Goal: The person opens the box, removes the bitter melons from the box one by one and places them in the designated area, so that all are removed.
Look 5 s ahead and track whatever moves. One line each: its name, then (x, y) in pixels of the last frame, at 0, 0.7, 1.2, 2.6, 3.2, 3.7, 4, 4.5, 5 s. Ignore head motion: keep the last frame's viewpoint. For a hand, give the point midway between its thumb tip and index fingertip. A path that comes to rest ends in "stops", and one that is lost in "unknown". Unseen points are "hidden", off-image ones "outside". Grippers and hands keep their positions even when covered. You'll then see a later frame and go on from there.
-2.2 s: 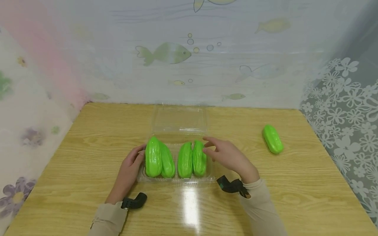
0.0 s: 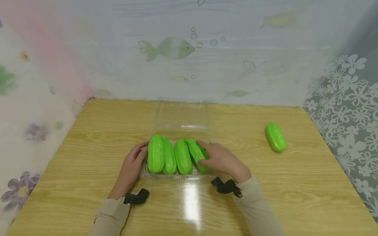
green bitter melon: (198, 155) (199, 146) (204, 141) (219, 136) (229, 133) (241, 132) (246, 133) (256, 136) (264, 140)
left hand: (147, 145) (147, 145) (146, 145) (147, 149) (147, 149) (147, 149) (147, 149) (146, 151) (147, 156)
right hand: (196, 150) (198, 140) (203, 134) (219, 130) (229, 127) (242, 126) (248, 127) (257, 130) (264, 134)

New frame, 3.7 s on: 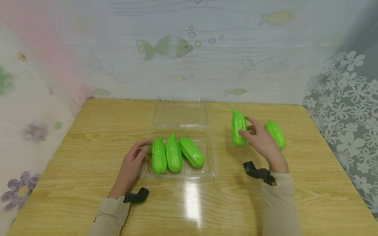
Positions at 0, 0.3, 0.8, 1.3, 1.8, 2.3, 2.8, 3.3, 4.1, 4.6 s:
green bitter melon: (239, 128) (244, 129) (254, 133) (261, 137) (264, 139) (264, 140) (266, 139) stops
left hand: (146, 145) (146, 145) (146, 147) (146, 151) (146, 156) (146, 158) (146, 157) (146, 156) (148, 167) (148, 166)
right hand: (240, 123) (246, 123) (255, 127) (262, 131) (265, 134) (266, 135) (266, 135) (268, 134) (276, 132) (265, 131)

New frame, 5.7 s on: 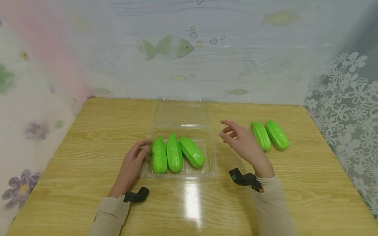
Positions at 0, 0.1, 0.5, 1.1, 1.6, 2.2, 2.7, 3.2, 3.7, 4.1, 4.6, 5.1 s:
green bitter melon: (193, 152) (193, 152) (193, 152) (190, 147) (190, 148) (189, 148) (189, 147) (190, 143) (195, 137) (199, 132) (203, 129) (216, 127)
left hand: (147, 145) (147, 143) (147, 138) stops
right hand: (218, 128) (212, 128) (194, 131) (183, 142) (181, 146) (180, 146) (183, 144) (185, 141) (191, 134) (196, 129) (200, 123) (214, 117)

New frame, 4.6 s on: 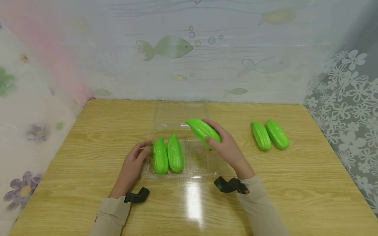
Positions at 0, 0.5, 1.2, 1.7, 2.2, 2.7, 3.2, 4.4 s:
green bitter melon: (204, 133) (218, 130) (236, 130) (244, 133) (250, 134) (253, 135) (256, 138) (263, 143)
left hand: (147, 146) (148, 145) (148, 145) (148, 145) (148, 145) (148, 145) (148, 151) (149, 157)
right hand: (202, 128) (216, 121) (235, 121) (241, 124) (248, 125) (250, 126) (252, 130) (257, 133)

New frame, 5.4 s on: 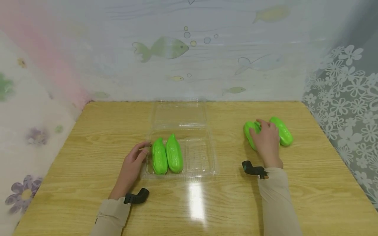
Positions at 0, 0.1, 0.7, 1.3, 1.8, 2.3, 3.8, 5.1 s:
right hand: (252, 124) (251, 121) (241, 116) (224, 119) (203, 128) (187, 136) (170, 149) (176, 145)

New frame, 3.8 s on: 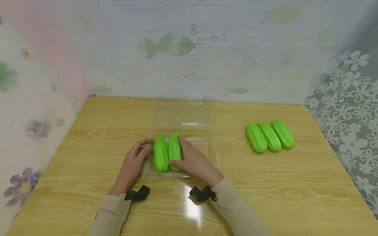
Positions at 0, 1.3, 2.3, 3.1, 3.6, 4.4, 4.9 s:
green bitter melon: (175, 152) (181, 149) (194, 137) (211, 130) (220, 129) (235, 129) (241, 130)
right hand: (172, 148) (179, 145) (193, 132) (210, 124) (219, 123) (234, 123) (241, 125)

